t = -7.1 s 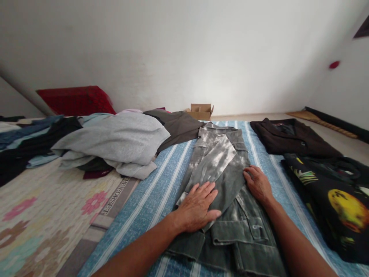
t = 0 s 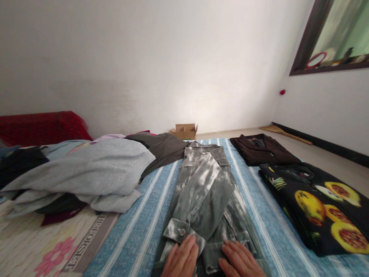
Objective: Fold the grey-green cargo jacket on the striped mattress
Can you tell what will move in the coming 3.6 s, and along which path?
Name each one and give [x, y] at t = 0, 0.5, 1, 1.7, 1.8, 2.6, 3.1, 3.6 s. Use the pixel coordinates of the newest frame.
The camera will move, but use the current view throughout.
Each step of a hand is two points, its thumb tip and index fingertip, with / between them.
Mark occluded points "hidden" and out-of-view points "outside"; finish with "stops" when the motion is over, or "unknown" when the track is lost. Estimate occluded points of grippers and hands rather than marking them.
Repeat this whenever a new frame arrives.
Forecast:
right hand: [227, 270]/[221, 263] [225, 269]/[220, 263] outside/[220, 264] [224, 268]/[224, 259] [224, 267]/[225, 260] stops

